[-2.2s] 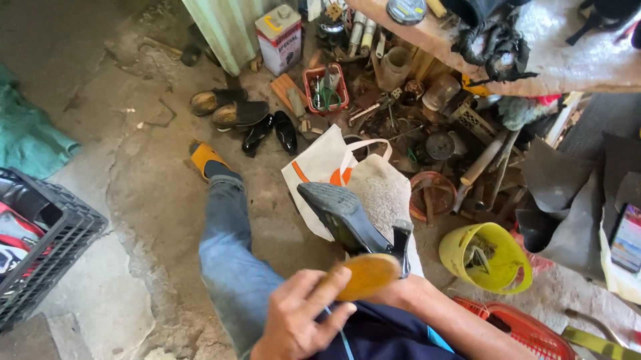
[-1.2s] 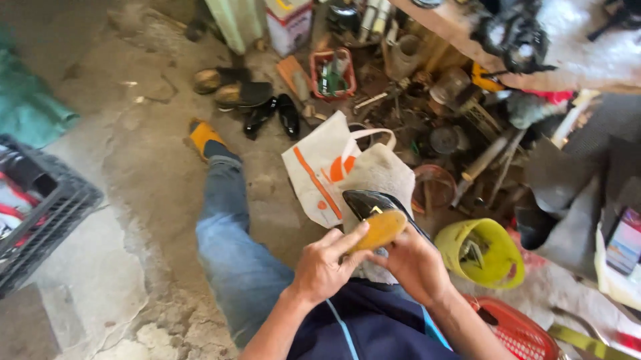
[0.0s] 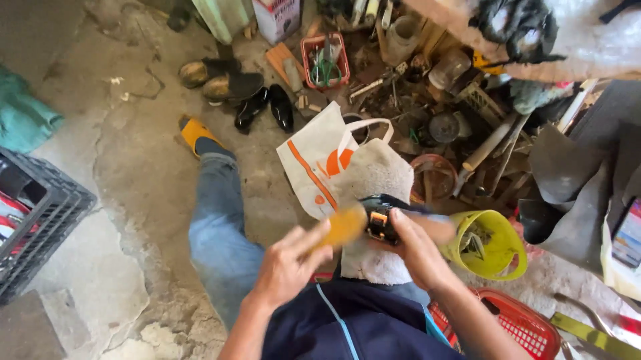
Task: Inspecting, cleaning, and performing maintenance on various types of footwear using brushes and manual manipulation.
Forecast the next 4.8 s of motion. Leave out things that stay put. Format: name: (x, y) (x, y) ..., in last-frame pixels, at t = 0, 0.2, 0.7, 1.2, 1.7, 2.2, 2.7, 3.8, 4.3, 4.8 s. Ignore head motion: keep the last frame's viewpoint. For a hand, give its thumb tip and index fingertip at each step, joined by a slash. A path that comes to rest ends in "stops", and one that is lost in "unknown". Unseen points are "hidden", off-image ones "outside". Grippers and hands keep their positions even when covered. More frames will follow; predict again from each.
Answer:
wooden shoe brush: (340, 228) (352, 252) (374, 256) (361, 223) (357, 202) (344, 188) (354, 199) (378, 187) (386, 240) (377, 243)
black buckled high-heeled mule: (396, 220) (394, 212) (407, 297) (424, 227) (369, 183) (376, 199) (377, 191) (407, 208) (379, 199) (376, 209)
left hand: (327, 253)/(324, 223) (336, 271)/(338, 242) (351, 269)/(361, 237) (344, 250)/(346, 214) (350, 224)/(344, 195) (344, 212)/(336, 184) (350, 222)/(343, 195) (360, 212)/(361, 178) (356, 258)/(360, 229) (350, 255)/(354, 231)
right hand: (394, 213)/(366, 215) (387, 220)/(373, 244) (443, 271)/(399, 283) (441, 208)/(411, 231) (403, 161)/(359, 171) (391, 213)/(387, 193) (369, 256)/(372, 206) (428, 204)/(391, 190) (451, 172)/(368, 184) (449, 184)/(360, 202)

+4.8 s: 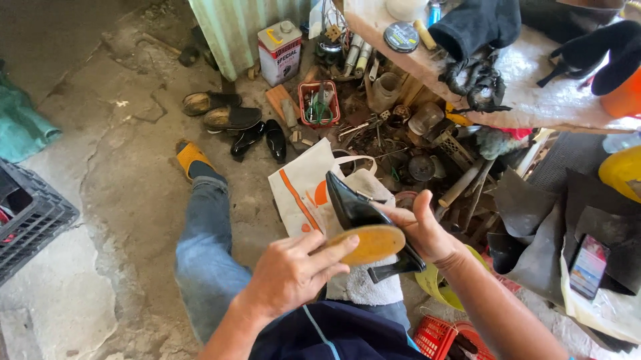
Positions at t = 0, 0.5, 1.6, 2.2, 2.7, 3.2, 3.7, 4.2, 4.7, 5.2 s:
wooden shoe brush: (367, 245) (368, 241) (358, 219) (230, 205) (303, 234) (272, 188) (312, 176) (207, 209) (247, 181) (221, 196)
black buckled high-heeled mule: (366, 217) (365, 217) (363, 226) (348, 194) (327, 199) (426, 201) (422, 192) (306, 213) (313, 184) (283, 207)
white and orange tote bag: (303, 188) (303, 188) (303, 188) (303, 188) (303, 188) (303, 188) (320, 159) (251, 180) (220, 196) (244, 192)
left hand: (342, 257)/(347, 233) (348, 250)/(353, 226) (341, 237)/(344, 216) (221, 235)/(213, 208) (282, 263)/(275, 228) (294, 195)/(280, 210) (326, 180)/(330, 187) (234, 210)/(237, 199) (258, 201)/(261, 206) (241, 200)/(248, 203)
right hand: (427, 195)/(351, 213) (359, 282)/(359, 241) (350, 272)/(354, 236) (418, 177)/(339, 172) (374, 213)/(314, 201) (434, 237)/(436, 199) (425, 212)/(412, 186) (329, 193)/(315, 184) (351, 162)/(312, 167) (282, 180)/(280, 202)

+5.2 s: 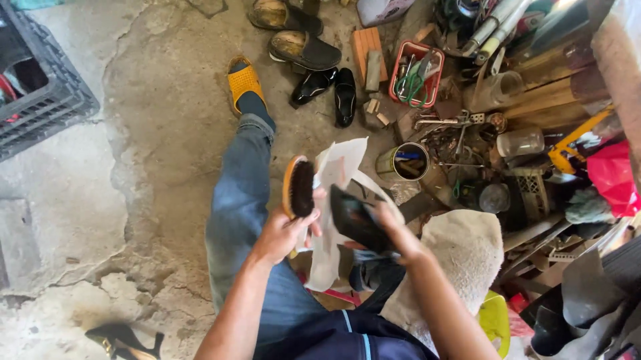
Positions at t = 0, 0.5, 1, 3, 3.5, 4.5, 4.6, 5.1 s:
wooden shoe brush: (298, 190) (252, 195) (237, 188) (55, 311) (485, 331) (367, 253) (379, 251) (401, 269)
black buckled high-heeled mule: (361, 222) (374, 211) (315, 197) (297, 194) stops
black buckled high-heeled mule: (124, 342) (124, 342) (124, 342) (110, 269) (464, 288) (427, 288) (426, 287) (419, 294)
white and orange tote bag: (335, 205) (303, 178) (300, 172) (302, 201) stops
left hand: (323, 207)/(328, 211) (278, 210)/(287, 188) (266, 197)/(281, 185) (95, 292)/(108, 291) (426, 318)/(494, 307) (366, 278)/(355, 241) (380, 280)/(367, 245) (398, 305)/(396, 281)
right hand: (380, 200)/(354, 209) (373, 201)/(368, 194) (299, 188)/(303, 189) unknown

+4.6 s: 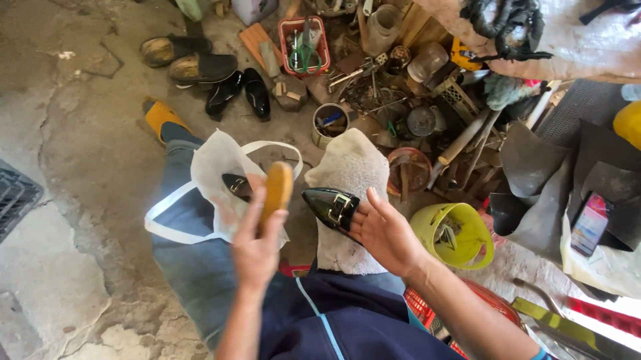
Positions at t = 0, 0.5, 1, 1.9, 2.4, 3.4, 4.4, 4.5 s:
wooden shoe brush: (276, 195) (306, 204) (324, 239) (377, 269) (336, 251) (259, 200) (285, 229) (283, 242)
black buckled high-heeled mule: (337, 210) (347, 224) (350, 233) (357, 199) (364, 208) (244, 246) (267, 193) (266, 186)
left hand: (285, 218)/(268, 195) (312, 234)/(311, 216) (317, 271)/(315, 237) (350, 283)/(343, 277) (304, 267)/(302, 233) (280, 246)/(246, 219) (294, 261)/(256, 245) (287, 266)/(252, 243)
right hand: (370, 190)/(332, 199) (360, 214)/(342, 203) (336, 257)/(318, 249) (346, 251)/(343, 247) (318, 257)/(341, 243) (362, 240)/(291, 200) (400, 158)/(310, 146) (394, 155)/(303, 144)

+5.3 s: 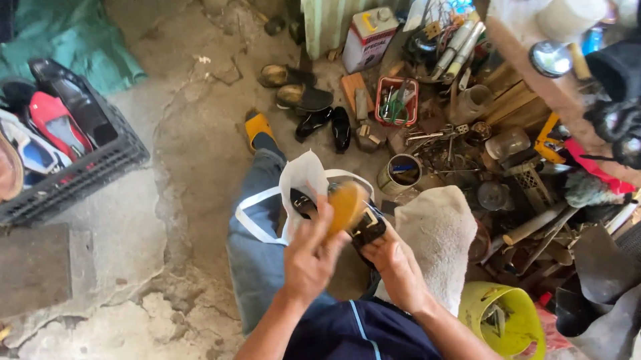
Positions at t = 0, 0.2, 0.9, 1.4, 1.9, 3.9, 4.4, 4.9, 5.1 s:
wooden shoe brush: (344, 210) (291, 197) (232, 212) (233, 212) (238, 222) hidden hidden hidden (444, 236)
black buckled high-heeled mule: (365, 222) (364, 193) (304, 223) (295, 210) (310, 228) stops
white and orange tote bag: (303, 192) (303, 192) (299, 197) (296, 194) (314, 210) hidden hidden hidden (333, 211)
left hand: (345, 241)/(329, 213) (292, 219)/(276, 200) (246, 216)/(234, 213) (244, 216)/(235, 210) (260, 219)/(277, 218) unknown
right hand: (386, 248)/(366, 211) (390, 204)/(361, 190) (316, 197)/(304, 214) (287, 209)/(290, 210) (351, 243)/(351, 222) outside outside outside outside

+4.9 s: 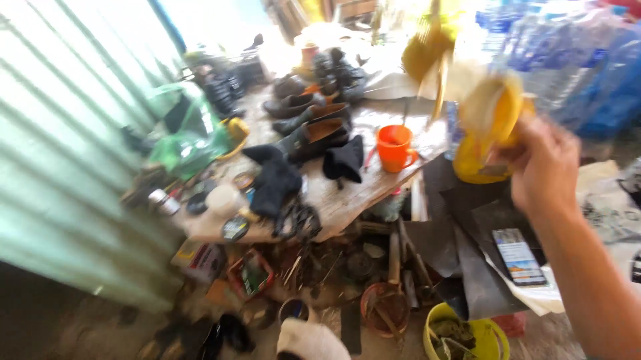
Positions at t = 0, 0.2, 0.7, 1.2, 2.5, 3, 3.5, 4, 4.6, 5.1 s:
yellow high-heeled sandal: (463, 85) (334, 280) outside outside outside outside outside outside outside outside
left hand: outside/(222, 330) outside outside outside outside outside outside outside outside outside
right hand: (513, 126)/(505, 132) (396, 261)/(391, 277) outside outside outside outside outside outside outside outside

